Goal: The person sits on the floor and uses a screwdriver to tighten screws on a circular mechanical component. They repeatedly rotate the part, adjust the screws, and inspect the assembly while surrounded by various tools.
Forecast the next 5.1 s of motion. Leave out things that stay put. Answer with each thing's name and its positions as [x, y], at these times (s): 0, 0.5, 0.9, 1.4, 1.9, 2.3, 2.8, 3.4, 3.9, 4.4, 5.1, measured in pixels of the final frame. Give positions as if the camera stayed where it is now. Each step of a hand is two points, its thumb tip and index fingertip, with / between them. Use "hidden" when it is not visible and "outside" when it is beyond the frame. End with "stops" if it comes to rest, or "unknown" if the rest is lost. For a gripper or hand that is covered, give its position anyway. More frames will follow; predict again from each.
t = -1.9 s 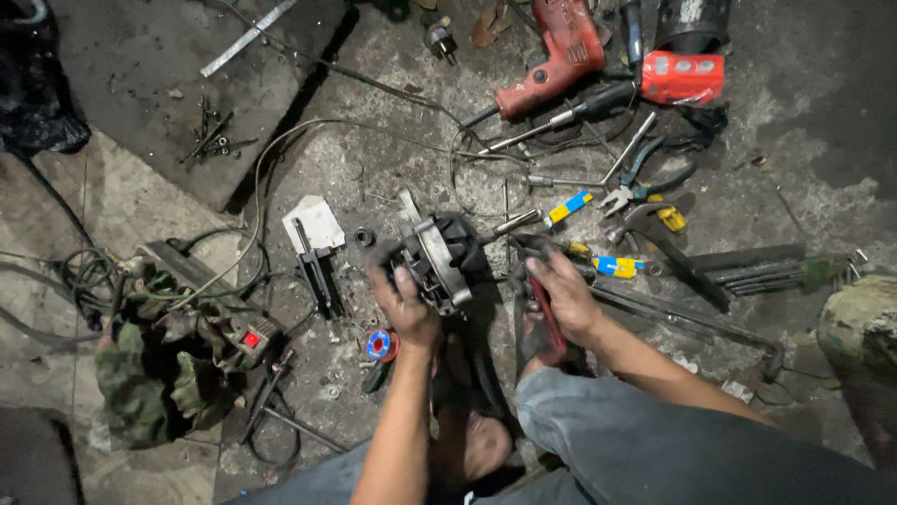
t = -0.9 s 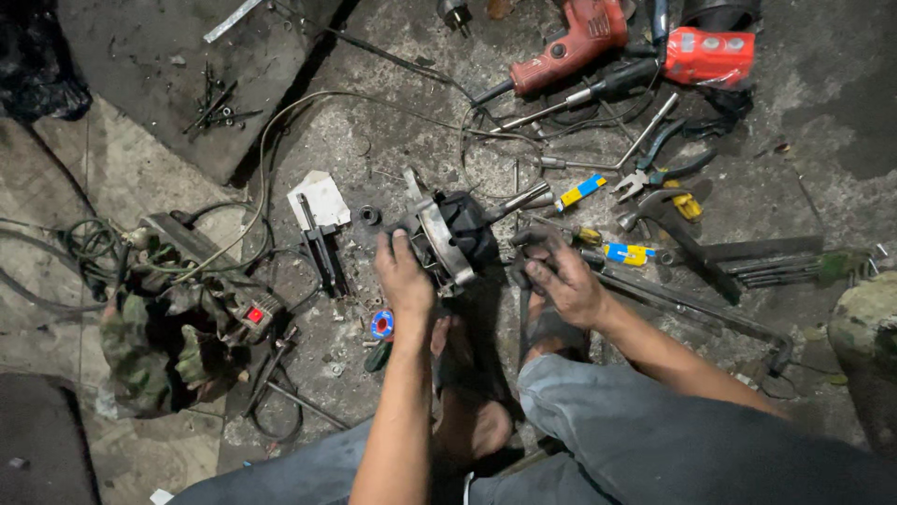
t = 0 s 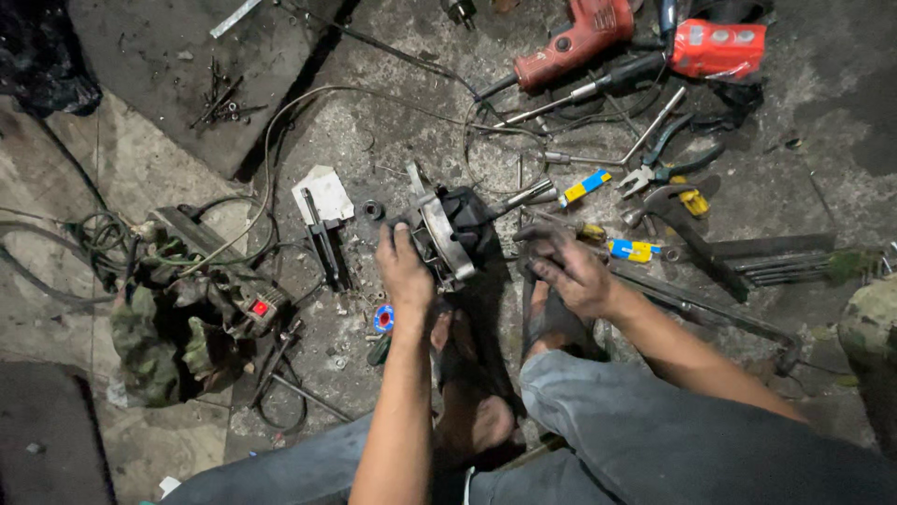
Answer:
black round motor assembly with metal flange and shaft: [451, 233] [450, 233] [451, 231] [451, 231] [436, 229] [457, 220] [439, 227] [451, 226] [453, 230] [463, 225] [487, 200]
red-handled pliers: [549, 258] [545, 255] [567, 234] [599, 203] [525, 194] [508, 203] [450, 257] [580, 211] [556, 251] [581, 234] [580, 183]
left hand: [400, 226]/[389, 221] [401, 226]/[394, 220] [399, 223]/[392, 218] [397, 221]/[391, 218] [451, 251]/[380, 242] [442, 253]/[409, 231] [438, 280]/[405, 270] [455, 279]/[415, 197] [468, 285]/[413, 206] [500, 245]/[420, 246] [516, 237]/[447, 172]
right hand: [535, 267]/[525, 233] [534, 263]/[527, 229] [547, 259]/[537, 226] [571, 203]/[570, 175] [490, 211]/[507, 202] [474, 223]/[496, 201] [470, 266]/[442, 234] [541, 219]/[541, 187] [532, 265]/[535, 228] [555, 242]/[551, 208] [566, 186]/[561, 149]

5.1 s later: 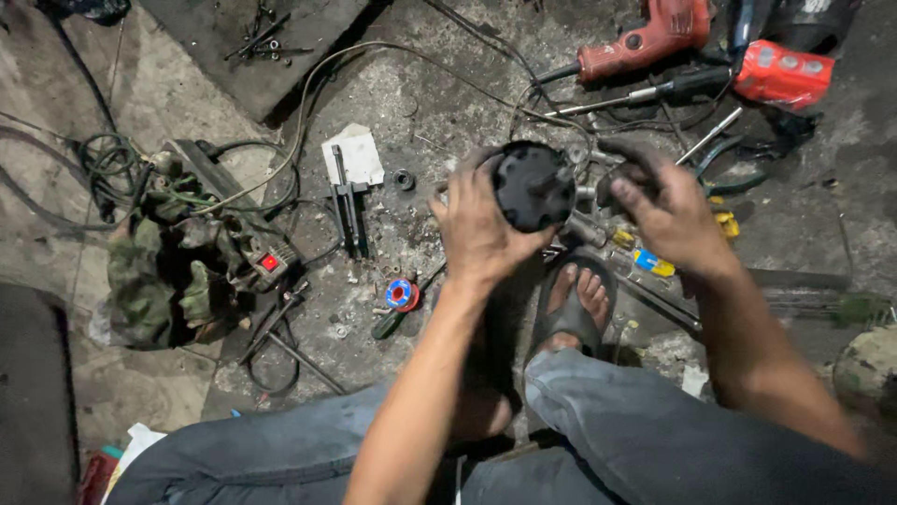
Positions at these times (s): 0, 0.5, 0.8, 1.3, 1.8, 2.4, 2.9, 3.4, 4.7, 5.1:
black round motor assembly with metal flange and shaft: [530, 188] [550, 147] [555, 149] [555, 154] [545, 160] [537, 160] [529, 149] [527, 152] [518, 156] [517, 158]
red-handled pliers: [626, 187] [627, 144] [621, 141] [625, 135] [618, 142] [660, 100] [605, 132] [607, 131] [637, 115] [585, 139]
left hand: [551, 231]/[496, 152] [564, 195]/[517, 113] [571, 198]/[524, 113] [569, 203]/[525, 118] [559, 209]/[515, 123] [547, 209]/[513, 121] [536, 200]/[509, 110] [532, 204]/[509, 113] [519, 204]/[502, 113] [519, 206]/[495, 120]
right hand: [613, 187]/[612, 149] [621, 137]/[608, 115] [614, 133]/[611, 109] [618, 138]/[620, 118] [614, 149]/[606, 119] [648, 117]/[634, 91] [596, 141]/[590, 105] [607, 132]/[596, 97] [630, 124]/[617, 84] [581, 151]/[570, 119]

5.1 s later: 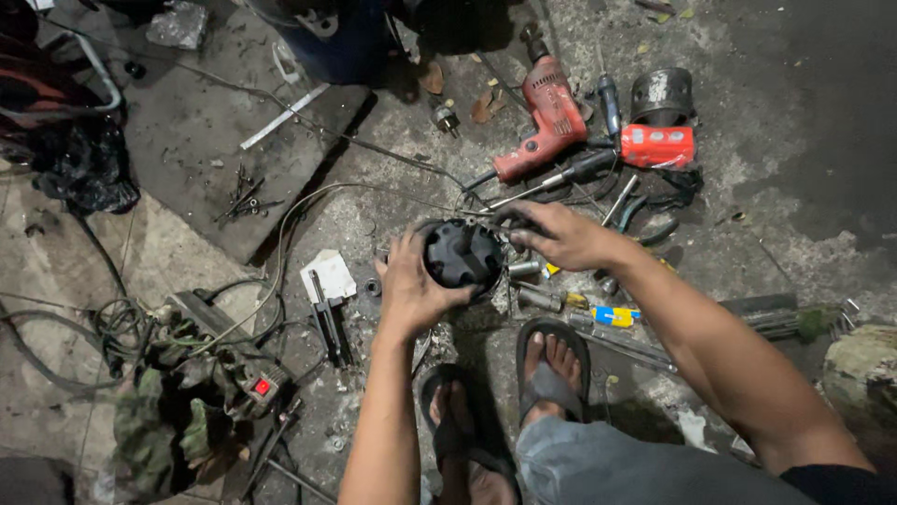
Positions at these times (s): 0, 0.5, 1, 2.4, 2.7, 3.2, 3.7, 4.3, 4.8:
black round motor assembly with metal flange and shaft: [462, 255] [478, 268] [499, 276] [526, 265] [526, 267] [523, 266] [512, 268] [504, 269] [505, 272]
red-handled pliers: [516, 229] [553, 211] [566, 237] [638, 167] [581, 220] [571, 227] [556, 229] [550, 230] [615, 189]
left hand: [474, 294]/[438, 229] [503, 309]/[434, 238] [525, 316]/[473, 249] [558, 305]/[506, 235] [556, 306]/[502, 237] [548, 309]/[503, 240] [531, 313]/[493, 240] [519, 317]/[482, 240] [525, 315]/[479, 240]
right hand: [514, 239]/[499, 216] [546, 210]/[536, 190] [556, 236]/[542, 205] [604, 180]/[591, 170] [575, 226]/[561, 206] [564, 234]/[545, 215] [551, 237]/[535, 219] [543, 242]/[521, 220] [599, 192]/[584, 172]

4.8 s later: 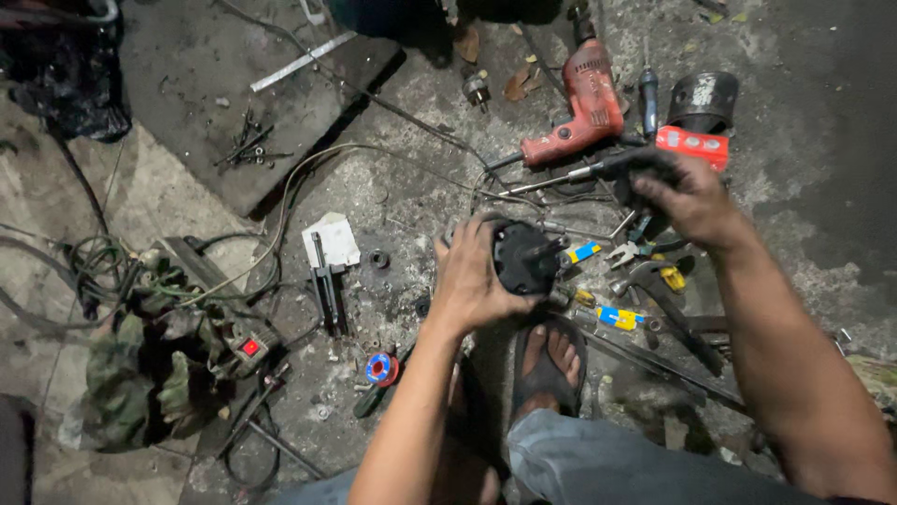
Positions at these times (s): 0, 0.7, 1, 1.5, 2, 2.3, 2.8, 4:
black round motor assembly with metal flange and shaft: [521, 260] [476, 279] [471, 282] [475, 273] stops
red-handled pliers: [645, 189] [580, 243] [571, 232] [548, 273] [530, 301] [525, 302] [532, 311] [539, 307]
left hand: [535, 306]/[499, 223] [478, 332]/[449, 235] [512, 310]/[426, 277] [463, 323]/[452, 234] [476, 328]/[448, 248] [480, 328]/[449, 245] [487, 325]/[453, 247] [487, 325]/[453, 247]
right hand: [627, 190]/[615, 168] [578, 248]/[566, 228] [562, 236]/[556, 217] [548, 278]/[537, 263] [511, 313]/[520, 282] [508, 307]/[519, 282] [519, 317]/[528, 291] [522, 317]/[537, 283]

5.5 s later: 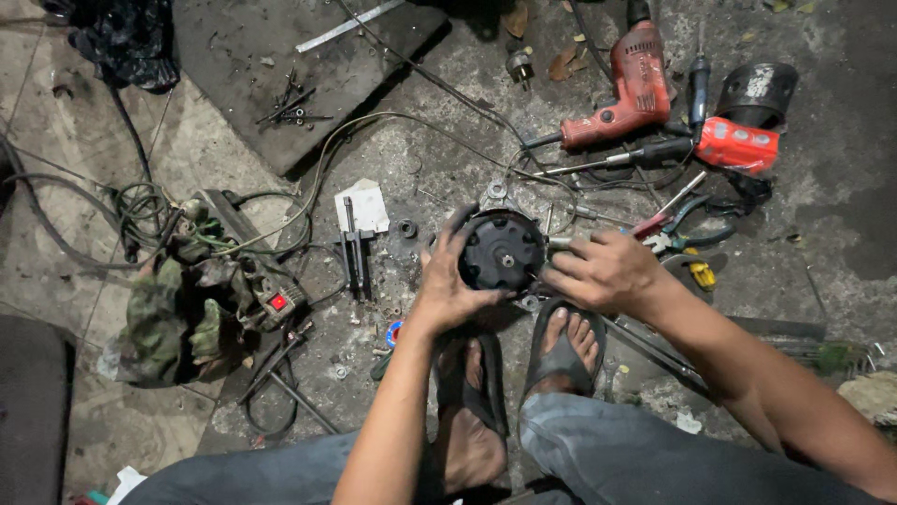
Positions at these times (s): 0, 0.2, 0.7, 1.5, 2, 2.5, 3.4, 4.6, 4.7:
red-handled pliers: [628, 236] [648, 228] [630, 235] [630, 241] [622, 259] [578, 288] [564, 247] [601, 241] [577, 249]
left hand: [510, 302]/[484, 221] [510, 302]/[482, 221] [509, 302]/[484, 222] [509, 303]/[482, 222] [510, 302]/[485, 222] [506, 304]/[479, 217] [531, 291]/[473, 223] stops
right hand: [564, 289]/[552, 271] [574, 293]/[564, 265] [562, 289]/[547, 267] [561, 294]/[552, 267] [548, 292]/[553, 263] [565, 301]/[579, 272] [541, 254]/[558, 230] [579, 253]/[586, 238] [563, 258]/[573, 237]

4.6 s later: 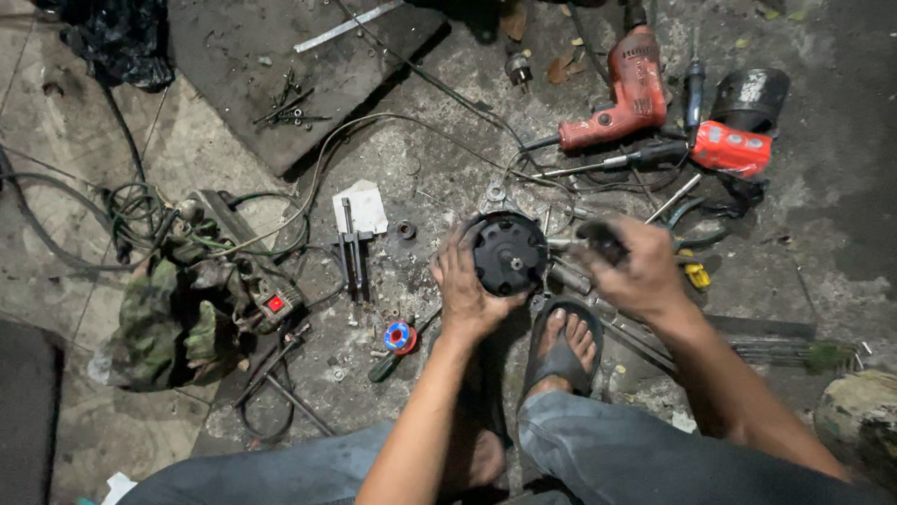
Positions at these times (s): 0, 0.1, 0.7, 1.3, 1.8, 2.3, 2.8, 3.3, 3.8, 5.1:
black round motor assembly with metal flange and shaft: [507, 254] [508, 254] [506, 254] [506, 255] [505, 254] [507, 251] [504, 248] [505, 248] [504, 250] [563, 191]
red-handled pliers: [600, 243] [576, 251] [608, 230] [570, 252] [558, 252] [602, 239] [635, 226] [636, 230] [609, 269] [629, 222]
left hand: [524, 294]/[478, 224] [524, 294]/[478, 224] [521, 293]/[476, 225] [524, 294]/[476, 225] [522, 293]/[476, 225] [514, 297]/[487, 217] [489, 296]/[499, 207] [496, 299]/[505, 213] [516, 301]/[482, 213] [581, 233]/[541, 158]
right hand: [578, 254]/[585, 239] [562, 259]/[572, 238] [574, 241]/[586, 221] [558, 254]/[563, 239] [547, 256]/[557, 235] [589, 259]/[587, 222] [552, 282]/[551, 246] [556, 285]/[555, 258] [601, 275]/[590, 251] [621, 217]/[619, 199]

